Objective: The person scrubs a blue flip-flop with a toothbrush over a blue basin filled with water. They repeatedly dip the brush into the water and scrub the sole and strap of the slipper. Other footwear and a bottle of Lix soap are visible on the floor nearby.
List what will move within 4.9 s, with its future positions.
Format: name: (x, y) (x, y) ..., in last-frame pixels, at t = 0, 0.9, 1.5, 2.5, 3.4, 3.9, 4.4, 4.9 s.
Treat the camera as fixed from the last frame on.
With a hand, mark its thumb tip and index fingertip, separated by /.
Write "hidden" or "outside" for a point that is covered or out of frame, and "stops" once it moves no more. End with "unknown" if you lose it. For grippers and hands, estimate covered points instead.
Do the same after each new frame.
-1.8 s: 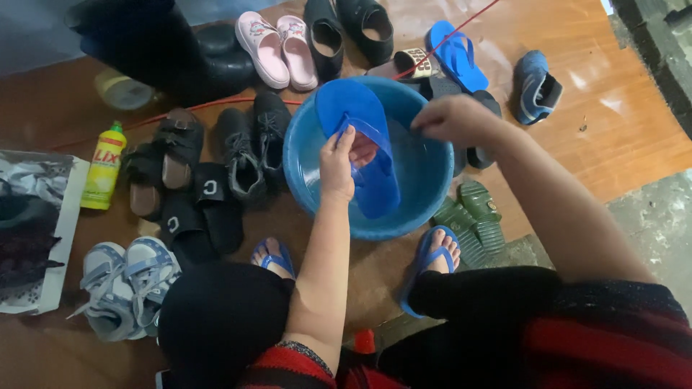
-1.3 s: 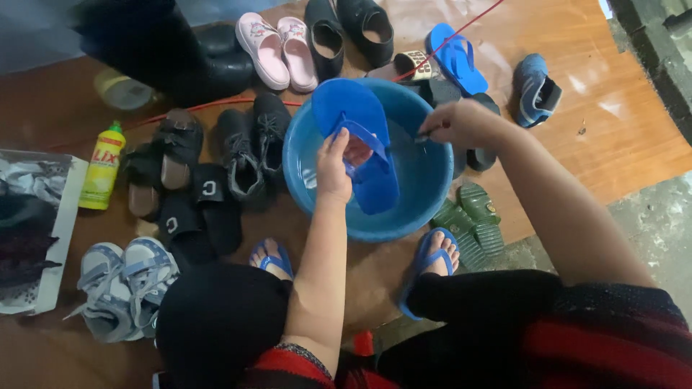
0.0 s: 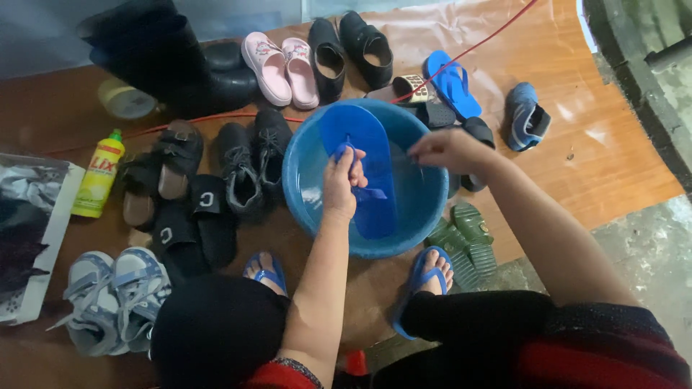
blue flip-flop: (363, 169) (343, 158) (328, 162) (327, 154) (320, 152) (313, 152) (312, 150) (352, 158)
dark toothbrush: (409, 158) (405, 169) (416, 182) (407, 183) (404, 179) (411, 180) (419, 173) (417, 145)
left hand: (349, 147)/(363, 153) (311, 144)/(332, 146) (287, 153)/(306, 150) (300, 147)/(314, 147) (293, 145)/(307, 150) (279, 146)/(296, 150) (286, 143)/(302, 154) (324, 138)/(349, 157)
right hand: (417, 159)/(409, 153) (419, 169)/(409, 165) (428, 178)/(422, 174) (419, 178)/(411, 177) (417, 174)/(410, 174) (425, 173)/(415, 171) (433, 167)/(425, 165) (431, 146)/(425, 138)

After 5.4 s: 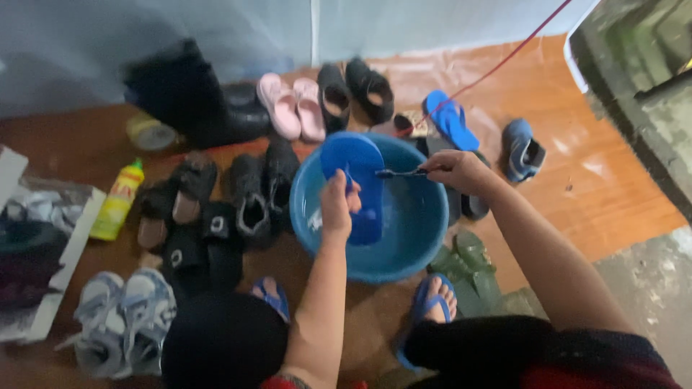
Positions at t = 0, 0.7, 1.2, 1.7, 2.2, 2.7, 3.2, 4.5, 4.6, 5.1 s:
blue flip-flop: (357, 186) (350, 188) (366, 207) (370, 203) (373, 195) (406, 197) (423, 204) (361, 220) (358, 222) (365, 217)
dark toothbrush: (413, 173) (405, 193) (365, 205) (352, 192) (330, 207) (313, 219) (300, 228) (345, 190) (345, 189) (350, 202)
left hand: (337, 170)/(356, 189) (328, 175)/(356, 185) (375, 182)/(374, 185) (374, 181)/(376, 199) (387, 228)/(380, 208) (333, 203)/(318, 194) (325, 223)/(324, 228) (323, 198)/(341, 181) (325, 196)/(344, 177) (357, 229)/(346, 215)
right hand: (427, 176)/(423, 168) (422, 193)/(414, 186) (376, 214)/(373, 202) (374, 185)/(380, 183) (390, 175)/(392, 182) (404, 181)/(399, 194) (423, 193)/(418, 205) (378, 200)/(385, 218) (377, 199)/(385, 220) (388, 193)/(389, 218)

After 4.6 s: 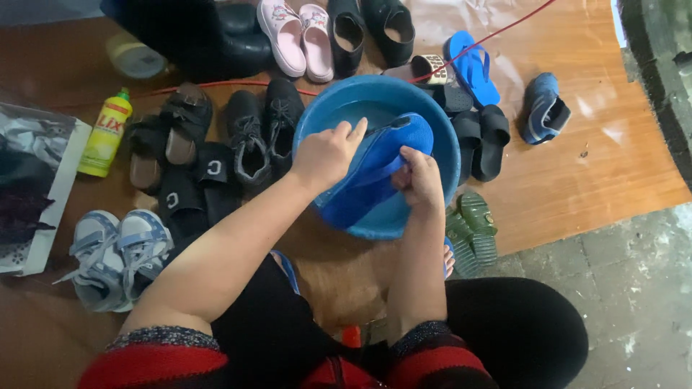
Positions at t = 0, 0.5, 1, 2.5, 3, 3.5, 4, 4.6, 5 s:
blue flip-flop: (376, 170) (384, 166) (382, 153) (393, 148) (391, 148) (396, 146) (379, 151) (379, 154) (391, 150)
dark toothbrush: (368, 133) (370, 148) (368, 129) (357, 154) (359, 155) (359, 157) (359, 130) (359, 126) (358, 156)
left hand: (345, 139)/(367, 120) (375, 177)/(363, 162) (376, 155)/(369, 149) (348, 152)/(349, 157) (343, 153)/(346, 159) (344, 153)/(344, 161) (345, 133)/(345, 132) (340, 133)/(344, 131) (343, 152)/(346, 159)
right hand: (399, 147)/(405, 170) (412, 141)/(411, 168) (420, 136)/(424, 134) (415, 155)/(408, 133) (417, 155)/(413, 132) (419, 158)/(417, 134) (406, 156)/(400, 132) (405, 156)/(398, 134) (416, 155)/(413, 133)

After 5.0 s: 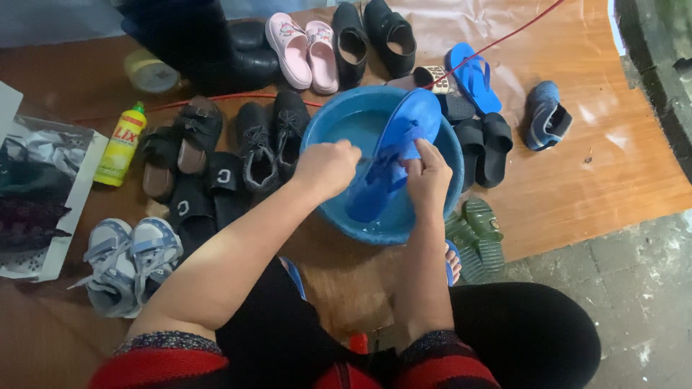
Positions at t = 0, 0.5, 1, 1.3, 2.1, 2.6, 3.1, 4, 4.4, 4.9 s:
blue flip-flop: (394, 156) (393, 153) (391, 154) (383, 159) (391, 156) (386, 165) (388, 159) (372, 158) (363, 152) (373, 149)
dark toothbrush: (362, 161) (365, 157) (364, 168) (357, 133) (360, 152) (361, 152) (396, 151) (462, 130) (409, 91) (414, 134)
left hand: (347, 157)/(350, 164) (351, 155)/(354, 159) (355, 156)/(356, 169) (341, 137)/(342, 140) (344, 152)/(346, 157) (344, 151)/(344, 161) (374, 165)/(381, 155) (370, 138)/(363, 154) (361, 120)/(364, 131) (370, 108)/(370, 123)
right hand: (418, 160)/(415, 139) (420, 165)/(415, 138) (420, 164)/(418, 138) (414, 166)/(409, 138) (415, 163)/(411, 138) (412, 161)/(408, 140) (392, 148)/(390, 147) (468, 127)/(437, 136) (429, 115)/(408, 86) (427, 145)/(405, 129)

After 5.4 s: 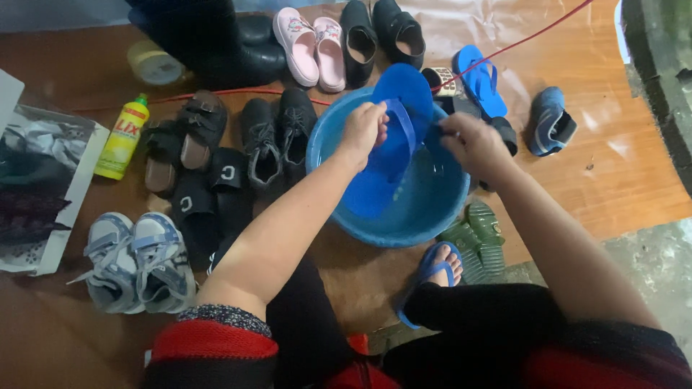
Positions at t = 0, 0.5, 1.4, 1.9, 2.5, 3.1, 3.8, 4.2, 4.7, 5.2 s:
blue flip-flop: (387, 143) (402, 121) (388, 90) (374, 90) (370, 88) (367, 86) (396, 135) (386, 123) (379, 121) (393, 130)
dark toothbrush: (438, 128) (437, 134) (427, 153) (423, 166) (415, 144) (428, 130) (450, 93) (431, 137) (430, 143) (440, 121)
left hand: (380, 105)/(381, 122) (386, 86)/(386, 104) (365, 64)/(375, 76) (373, 66)/(373, 53) (352, 58)/(369, 47) (347, 53)/(366, 42) (412, 117)/(404, 117) (394, 96)/(384, 102) (386, 84)/(378, 96) (395, 83)/(389, 104)
right hand: (441, 136)/(440, 124) (452, 150)/(444, 130) (453, 156)/(431, 151) (449, 166)/(429, 163) (443, 156)/(422, 146) (451, 142)/(434, 129) (466, 116)/(459, 95) (458, 140)/(444, 133) (456, 150)/(441, 139) (459, 132)/(449, 120)

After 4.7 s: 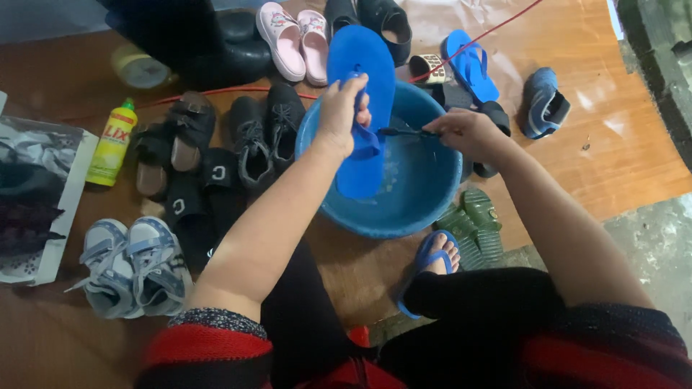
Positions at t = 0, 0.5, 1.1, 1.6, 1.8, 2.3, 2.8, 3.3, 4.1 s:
blue flip-flop: (362, 112) (377, 121) (379, 122) (347, 120) (344, 123) (350, 128) (370, 138) (369, 136) (361, 110)
dark toothbrush: (417, 132) (427, 109) (430, 97) (436, 151) (424, 174) (421, 145) (421, 99) (418, 94) (411, 132)
left hand: (366, 74)/(360, 87) (375, 72)/(371, 95) (378, 78)/(373, 101) (339, 70)/(337, 95) (340, 75)/(336, 100) (350, 81)/(347, 106) (370, 90)/(366, 115) (369, 88)/(364, 114) (355, 77)/(350, 102)
right hand: (444, 137)/(428, 127) (447, 118)/(436, 107) (453, 115)/(438, 98) (444, 164)/(438, 151) (437, 183)/(437, 184) (431, 148)/(429, 150) (438, 108)/(424, 95) (438, 100)/(425, 89) (436, 127)/(419, 120)

